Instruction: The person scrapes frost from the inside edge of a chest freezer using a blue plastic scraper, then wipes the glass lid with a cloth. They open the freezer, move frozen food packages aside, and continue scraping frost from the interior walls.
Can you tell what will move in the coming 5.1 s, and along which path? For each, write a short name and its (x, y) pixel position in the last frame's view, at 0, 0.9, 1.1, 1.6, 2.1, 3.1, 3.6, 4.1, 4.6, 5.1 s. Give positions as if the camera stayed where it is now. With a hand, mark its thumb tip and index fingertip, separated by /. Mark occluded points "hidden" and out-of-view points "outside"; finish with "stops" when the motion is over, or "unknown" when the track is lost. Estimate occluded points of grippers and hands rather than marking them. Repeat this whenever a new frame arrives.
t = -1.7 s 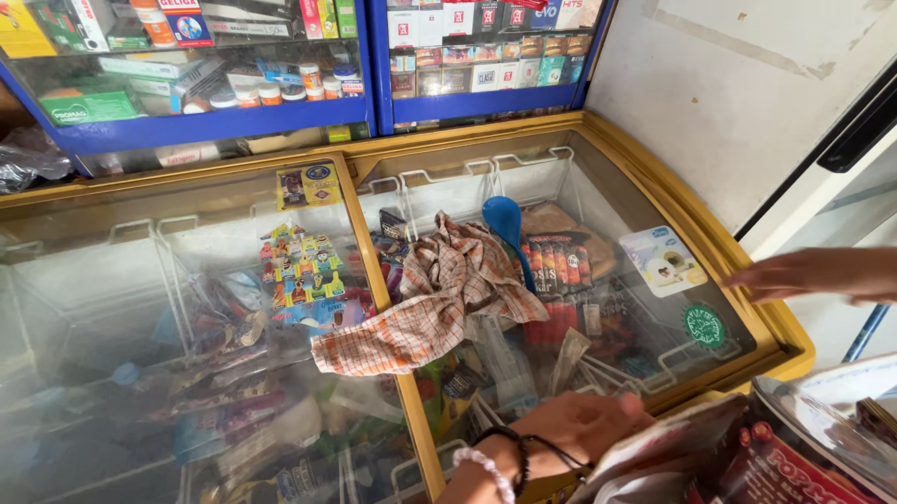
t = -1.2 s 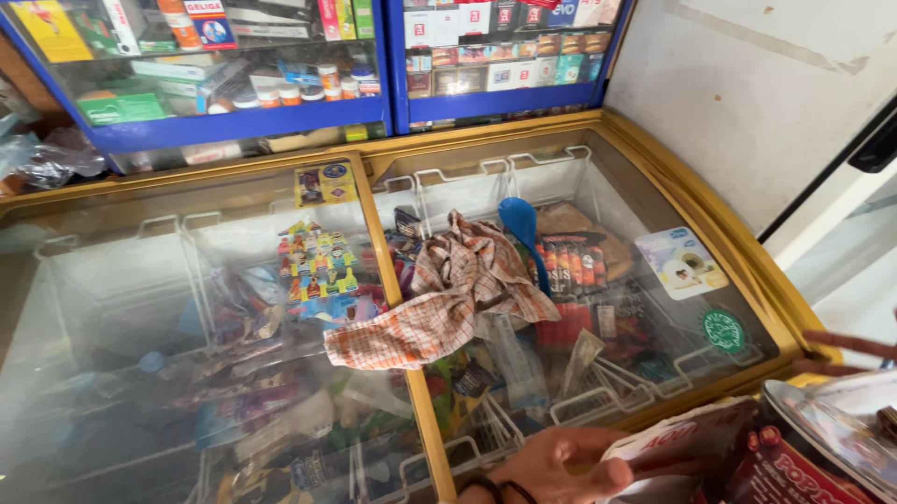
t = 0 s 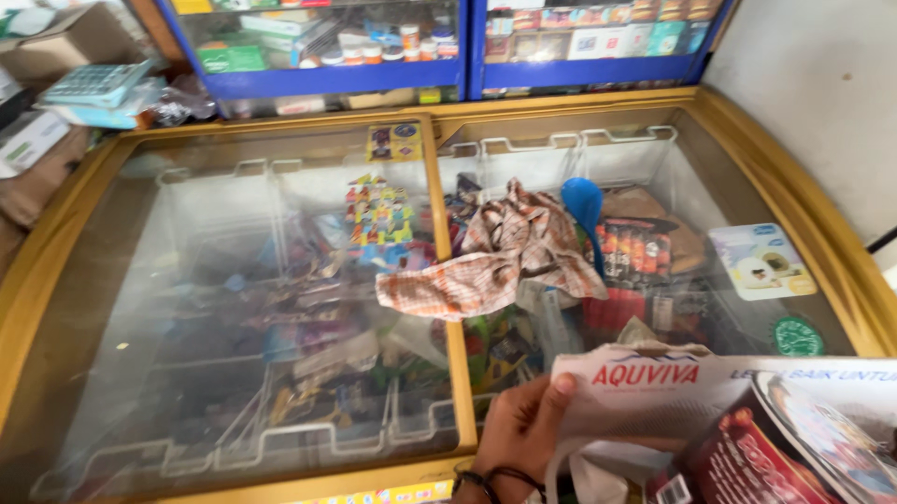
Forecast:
orange checked cloth: (505, 255) (505, 255) (505, 255) (505, 255) (505, 255) (505, 255) (505, 255) (505, 255) (509, 234) (508, 237)
Aquviva cardboard box of noodle cups and snacks: (729, 434) (633, 435) (577, 439) (427, 471) (372, 484) (288, 496) (307, 483) (326, 456) hidden hidden
left hand: (566, 382)/(579, 397) (427, 368)/(455, 386) (365, 387)/(395, 395) (230, 421)/(271, 437) (157, 442)/(210, 454) (56, 464)/(125, 466) (53, 500)/(108, 471) (196, 276)/(238, 239) (478, 296)/(478, 274) (525, 287)/(528, 274)
right hand: (817, 373)/(790, 390) (748, 370)/(717, 391) (710, 372)/(680, 393) (594, 377)/(565, 390) (547, 360)/(528, 391) (467, 379)/(452, 417) (503, 399)/(485, 405) (522, 259)/(545, 234) (527, 267)/(549, 243) (527, 269)/(556, 240)

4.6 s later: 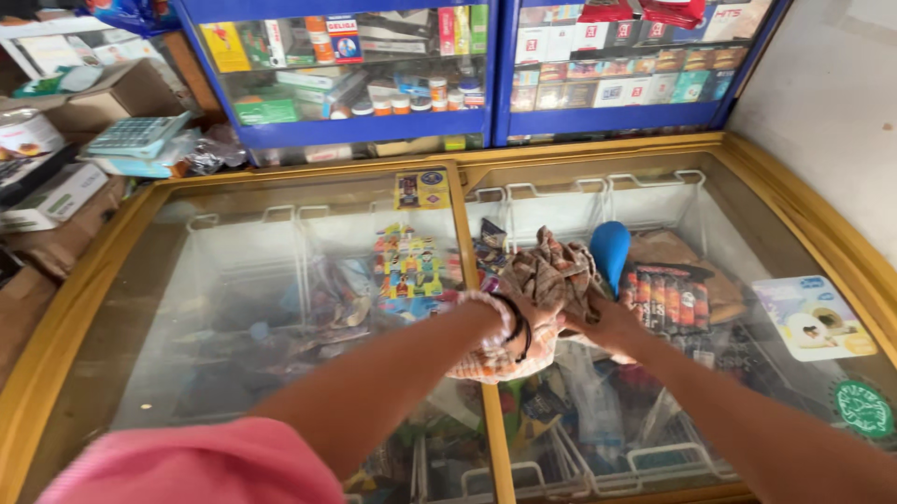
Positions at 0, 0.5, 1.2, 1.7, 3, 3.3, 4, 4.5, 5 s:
orange checked cloth: (544, 291) (540, 290) (537, 284) (604, 250) (729, 273) (739, 275) (699, 285) (696, 289) (674, 286)
blue plastic scraper paddle: (610, 256) (610, 256) (610, 256) (610, 256) (849, 241) (834, 226) (855, 240) (840, 245) (751, 248)
sliding glass freezer lid with green round sticker: (659, 315) (659, 315) (659, 315) (659, 315) (659, 315) (659, 315) (659, 315) (653, 304) (568, 303)
left hand: (516, 364)/(512, 335) (559, 344)/(560, 327) (547, 346)/(547, 324) (624, 303)/(621, 275) (763, 335)/(736, 288) (752, 321)/(736, 293) (656, 306)/(658, 272) (681, 306)/(673, 270) (676, 303)/(655, 270)
right hand: (563, 326)/(584, 297) (563, 327)/(591, 295) (556, 323)/(584, 287) (625, 282)/(642, 246) (810, 268)/(818, 269) (844, 264)/(867, 251) (861, 271)/(868, 275) (844, 271)/(852, 278) (762, 279)/(757, 279)

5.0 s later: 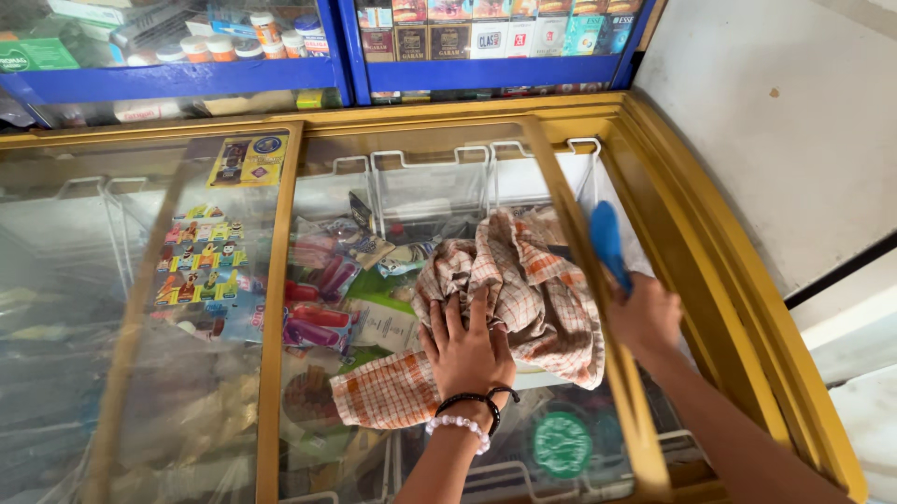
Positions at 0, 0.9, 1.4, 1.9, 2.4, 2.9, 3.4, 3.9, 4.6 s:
orange checked cloth: (498, 308) (442, 307) (455, 310) (451, 309) (455, 301) (469, 298) (475, 300) (476, 297) (479, 314)
blue plastic scraper paddle: (611, 252) (562, 286) (554, 354) (548, 349) (537, 352) (653, 376) (663, 362) (657, 367) (633, 387)
sliding glass freezer lid with green round sticker: (385, 322) (261, 325) (282, 310) (274, 299) (291, 320) (328, 311) (393, 291) stops
left hand: (498, 330)/(480, 286) (529, 354)/(469, 303) (537, 367)/(485, 310) (534, 364)/(481, 307) (540, 351)/(483, 301) (548, 349)/(493, 299) (546, 342)/(489, 299) (542, 339)/(499, 299) (532, 339)/(492, 313)
right hand: (620, 291)/(620, 288) (553, 317)/(566, 334) (531, 403)/(558, 388) (511, 417)/(549, 376) (539, 396)/(560, 370) (709, 404)/(702, 375) (709, 391)/(710, 369) (707, 393)/(705, 371) (719, 400)/(705, 379)

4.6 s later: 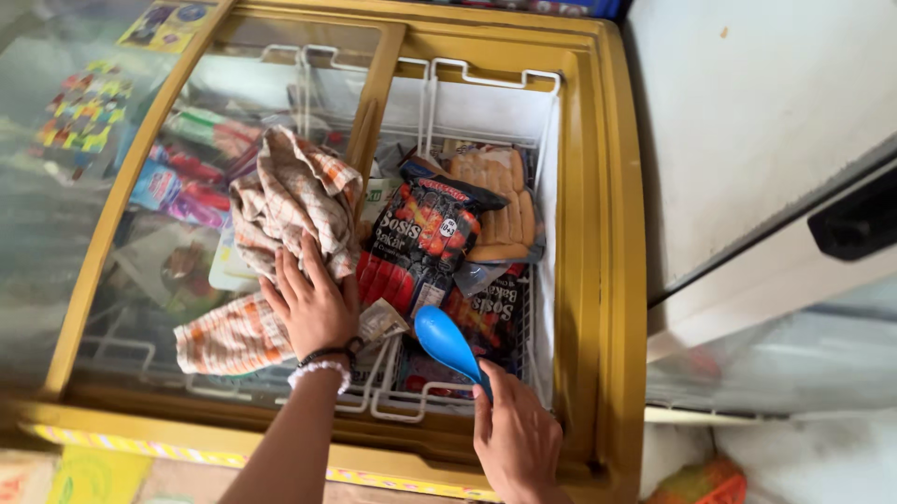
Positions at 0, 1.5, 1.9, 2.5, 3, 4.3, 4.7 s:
orange checked cloth: (287, 231) (280, 253) (261, 250) (227, 247) (217, 241) stops
blue plastic scraper paddle: (453, 350) (496, 333) (497, 325) (495, 313) (523, 309) (524, 271) (523, 277)
sliding glass freezer lid with green round sticker: (154, 196) (154, 196) (131, 204) (132, 196) (292, 136) stops
left hand: (348, 272)/(299, 234) (342, 276)/(293, 240) (312, 272)/(262, 238) (273, 261)/(219, 224) (470, 285)/(443, 282) (524, 295)/(517, 295) (523, 302)/(516, 304)
right hand: (481, 384)/(488, 362) (537, 352)/(530, 325) (533, 348)/(530, 322) (532, 341)/(526, 306) (537, 327)/(525, 328) (539, 307)/(544, 308) (531, 302)/(540, 308)

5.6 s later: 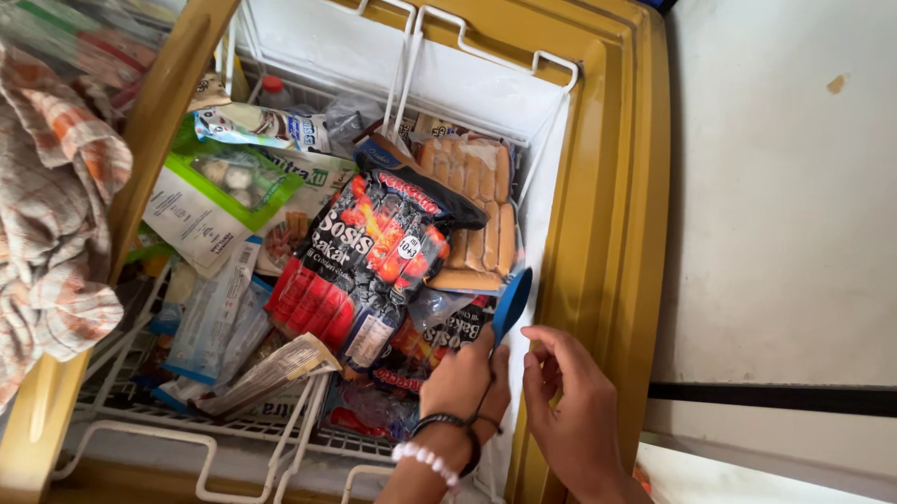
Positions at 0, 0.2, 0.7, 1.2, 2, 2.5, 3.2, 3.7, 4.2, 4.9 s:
blue plastic scraper paddle: (507, 311) (512, 280) (520, 290) (518, 287) (516, 267) (511, 290) (508, 295) (498, 335) (498, 331) (509, 326)
black and red Sosis Bakar pack: (367, 262) (367, 262) (367, 262) (367, 262) (367, 262) (367, 262) (367, 262) (367, 262) (363, 256) (311, 235)
left hand: (505, 347)/(494, 333) (512, 318)/(498, 314) (510, 315)/(505, 320) (518, 326)/(508, 318) (517, 302)/(507, 302) (508, 329)/(500, 316) (503, 329)/(495, 319) (497, 349)/(485, 346) (377, 288)/(407, 289) (324, 265)/(361, 266)
right hand: (526, 357)/(529, 327) (530, 358)/(536, 317) (528, 313)/(506, 312) (524, 310)/(501, 310) (523, 302)/(514, 293) (510, 323)/(505, 308) (511, 319)/(494, 311) (499, 321)/(499, 318) (493, 335)/(496, 316) (506, 330)/(507, 314)

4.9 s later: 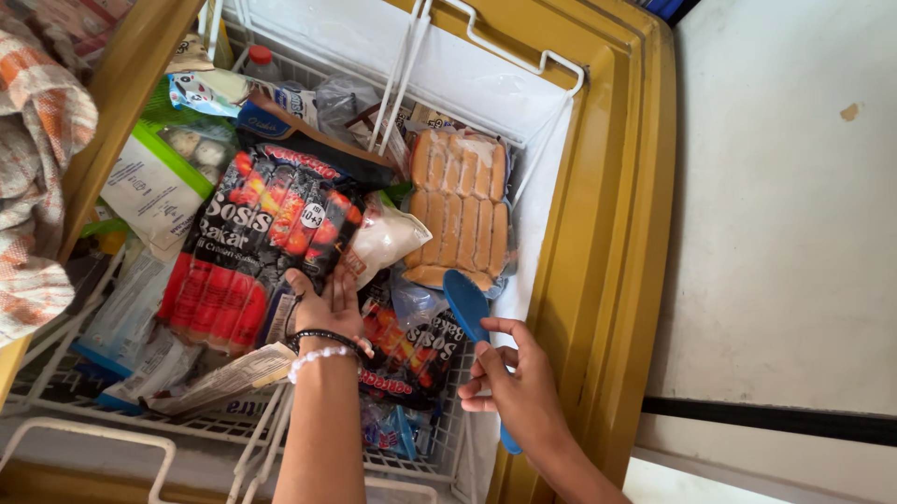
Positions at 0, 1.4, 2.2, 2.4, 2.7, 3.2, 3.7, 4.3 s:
blue plastic scraper paddle: (481, 340) (498, 334) (508, 325) (510, 323) (522, 313) (528, 301) (494, 302) (478, 250)
clear pack of tan sausages: (460, 207) (460, 207) (463, 195) (472, 178) (461, 180) (385, 359) (369, 432) (392, 334)
left hand: (284, 272)/(327, 272) (422, 268)/(428, 276) (436, 227)/(440, 253) (463, 217)/(458, 229) (449, 176)/(433, 205) (352, 308)/(347, 300) (344, 370)/(333, 367) (350, 291)/(318, 304)
right hand: (477, 345)/(479, 327) (494, 333)/(498, 322) (508, 328)/(507, 316) (508, 332)/(503, 318) (516, 330)/(523, 312) (522, 314)/(516, 326) (487, 311)/(484, 329) (465, 247)/(462, 272)

